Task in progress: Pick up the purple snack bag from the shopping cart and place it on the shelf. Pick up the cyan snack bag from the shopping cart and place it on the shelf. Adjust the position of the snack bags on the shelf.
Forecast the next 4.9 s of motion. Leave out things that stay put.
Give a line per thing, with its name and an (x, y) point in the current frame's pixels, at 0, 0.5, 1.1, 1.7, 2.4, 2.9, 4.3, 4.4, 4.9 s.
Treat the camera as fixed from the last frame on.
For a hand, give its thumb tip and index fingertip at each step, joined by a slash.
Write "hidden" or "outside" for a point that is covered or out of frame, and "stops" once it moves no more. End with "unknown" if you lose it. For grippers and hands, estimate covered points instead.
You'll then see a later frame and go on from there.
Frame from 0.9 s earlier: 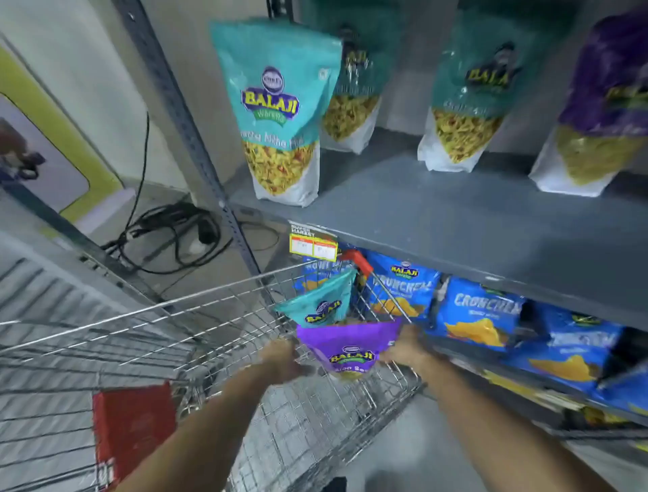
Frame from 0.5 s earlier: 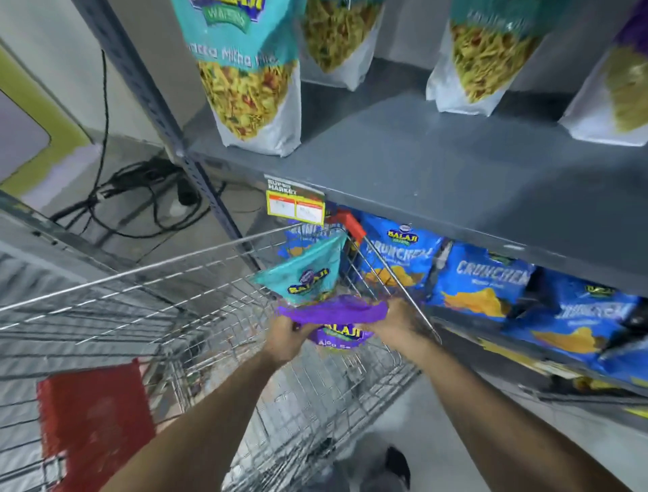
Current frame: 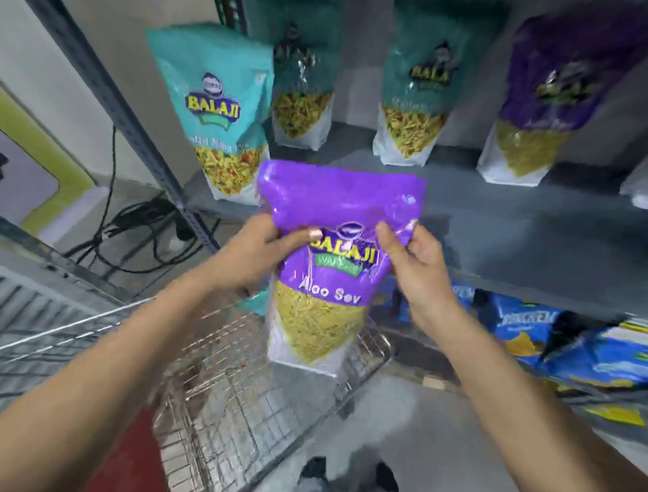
purple Balaji Aloo Sev snack bag: (332, 262) (579, 175) (587, 171) (587, 171) (587, 171) (587, 171) (587, 171) (587, 171) (594, 187)
cyan Balaji Khatta Mitha snack bag: (257, 302) (257, 302) (257, 302) (280, 303) (350, 116) (397, 131) (395, 146) stops
left hand: (321, 231)/(331, 220) (586, 137)/(573, 129) (341, 262)/(341, 267) (266, 310)/(268, 314) (311, 81)/(281, 115) (360, 53)/(363, 70) (459, 227)/(453, 228) (496, 236)/(483, 220) (538, 255)/(509, 231)
right hand: (377, 230)/(373, 223) outside (425, 252)/(432, 252) (299, 295)/(300, 295) (409, 96)/(411, 145) (479, 71)/(467, 83) (523, 250)/(542, 267) (553, 241)/(592, 241) (540, 264)/(570, 227)

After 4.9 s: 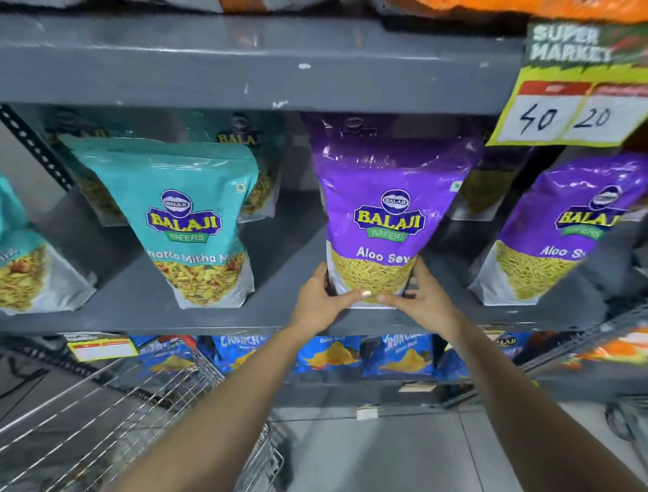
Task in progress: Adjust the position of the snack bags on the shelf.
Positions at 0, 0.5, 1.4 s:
left hand: (368, 294)/(346, 272) (269, 306)/(267, 308) (189, 299)/(160, 267)
right hand: (377, 298)/(395, 256) (370, 303)/(400, 285) (204, 310)/(236, 268)

